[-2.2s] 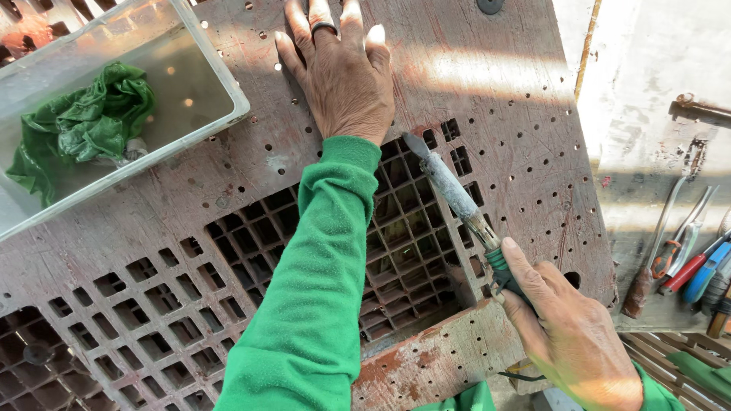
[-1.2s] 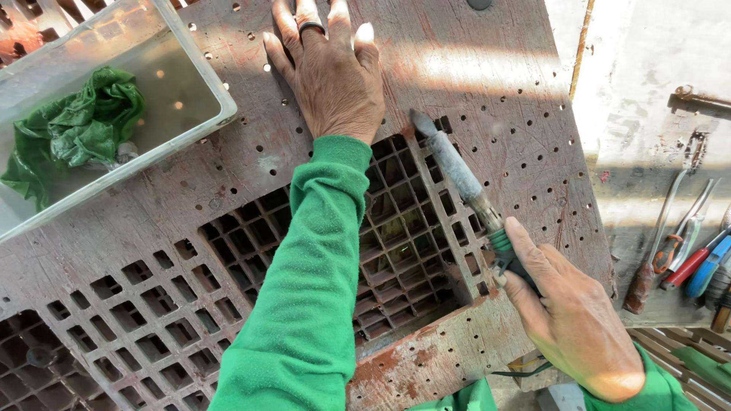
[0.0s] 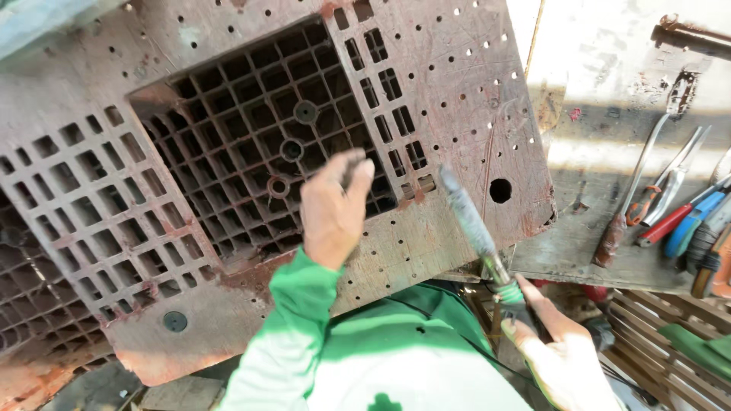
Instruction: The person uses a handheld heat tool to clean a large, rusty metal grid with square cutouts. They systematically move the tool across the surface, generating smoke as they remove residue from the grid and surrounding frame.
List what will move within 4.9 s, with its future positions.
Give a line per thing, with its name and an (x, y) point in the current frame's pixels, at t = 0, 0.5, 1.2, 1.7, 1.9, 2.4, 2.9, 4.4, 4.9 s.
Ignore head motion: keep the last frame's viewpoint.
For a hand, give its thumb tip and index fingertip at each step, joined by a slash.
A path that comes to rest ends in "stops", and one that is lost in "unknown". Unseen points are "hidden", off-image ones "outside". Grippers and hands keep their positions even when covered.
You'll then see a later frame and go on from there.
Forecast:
green-handled soldering iron: (489, 257) (485, 267) (576, 286) (559, 286) (562, 282) (556, 276) (552, 252) (550, 292) (553, 294)
large reddish-brown grid pallet: (257, 146) (257, 146) (257, 146) (257, 146) (257, 146) (257, 146) (257, 146) (282, 169) (278, 148)
left hand: (366, 165)/(358, 152) (393, 178)/(378, 176) (535, 182)/(538, 156) (535, 172)/(537, 146) (536, 173)/(537, 146) (534, 173)/(534, 146) (475, 234)/(471, 217) (430, 211)/(405, 220) (426, 202)/(396, 211)
right hand: (508, 322)/(519, 280) (514, 334)/(516, 281) (576, 342)/(570, 315) (586, 333)/(572, 314) (587, 325)/(570, 312) (580, 315)/(566, 318) (572, 274)/(554, 273) (562, 321)/(533, 328) (564, 327)/(549, 339)

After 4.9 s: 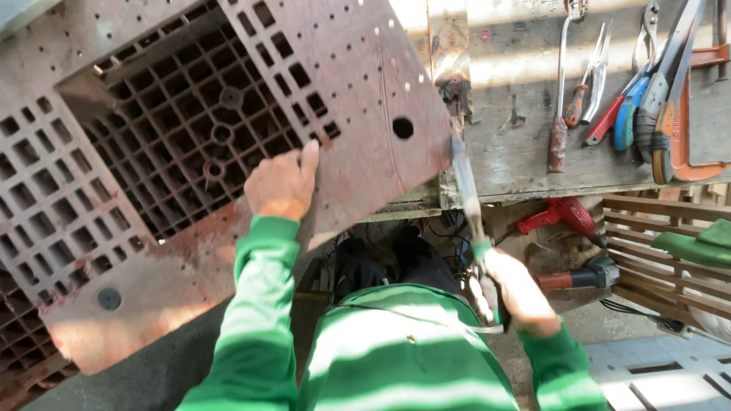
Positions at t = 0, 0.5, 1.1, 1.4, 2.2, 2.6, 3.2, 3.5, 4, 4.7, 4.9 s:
green-handled soldering iron: (474, 223) (466, 262) (458, 259) (454, 262) (438, 253) (431, 255) (429, 260) (433, 253) (436, 258) (433, 254) (433, 253)
large reddish-brown grid pallet: (180, 123) (178, 121) (186, 102) stops
left hand: (315, 146)/(304, 166) (334, 131)/(310, 130) (454, 93)/(425, 106) (450, 98)/(422, 109) (469, 119)/(444, 112) (459, 143)/(440, 121) (457, 142)/(444, 115) (455, 140)/(442, 115) (455, 137)/(447, 108) (453, 125)/(440, 120) (449, 123)/(441, 121)
right hand: (488, 253)/(479, 270) (479, 313)/(474, 311) (474, 315)/(465, 293) (476, 317)/(465, 293) (439, 305)/(437, 283) (429, 306)/(424, 290) (432, 296)/(416, 306) (438, 288)/(421, 294) (443, 294)/(429, 303) (434, 292)/(426, 286) (432, 292)/(425, 283)

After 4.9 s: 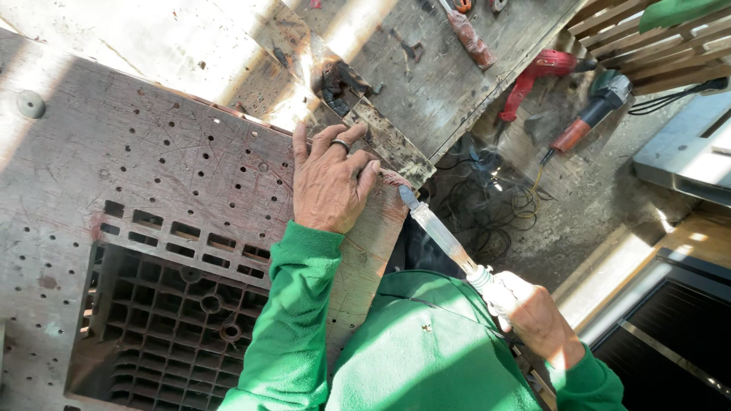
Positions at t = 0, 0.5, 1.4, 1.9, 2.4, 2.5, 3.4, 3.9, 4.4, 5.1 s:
green-handled soldering iron: (461, 257) (470, 263) (459, 263) (461, 263) (457, 247) (460, 241) (469, 191) (484, 178) stops
left hand: (377, 165)/(368, 164) (376, 161)/(370, 149) (376, 157)/(371, 145) (356, 142)/(355, 118) (351, 146)/(353, 125) (351, 147)/(352, 125) (358, 218)/(341, 201) (369, 216)/(346, 217) stops
right hand: (490, 297)/(477, 289) (502, 302)/(492, 319) (486, 294)/(482, 313) (496, 298)/(491, 320) (494, 295)/(483, 283) (502, 293)/(486, 276) (514, 195)/(530, 206) (531, 183)/(545, 198) (526, 181)/(541, 200) (522, 183)/(534, 203)

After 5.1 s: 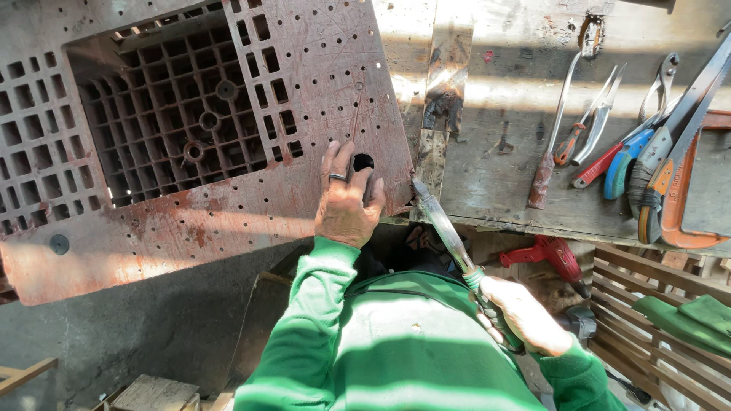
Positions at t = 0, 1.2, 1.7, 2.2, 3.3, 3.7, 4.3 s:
green-handled soldering iron: (461, 257) (466, 248) (456, 250) (462, 249) (458, 223) (459, 222) (499, 207)
left hand: (376, 184)/(366, 173) (376, 181)/(368, 172) (381, 178)/(374, 171) (378, 182)/(372, 175) (368, 173)/(359, 167) (367, 171)/(359, 169) (379, 154)/(368, 153)
right hand: (483, 282)/(475, 304) (483, 290)/(474, 260) (482, 284)/(463, 263) (487, 284)/(469, 262) (473, 273)/(484, 229) (474, 275)/(485, 229) (522, 254)/(520, 222)

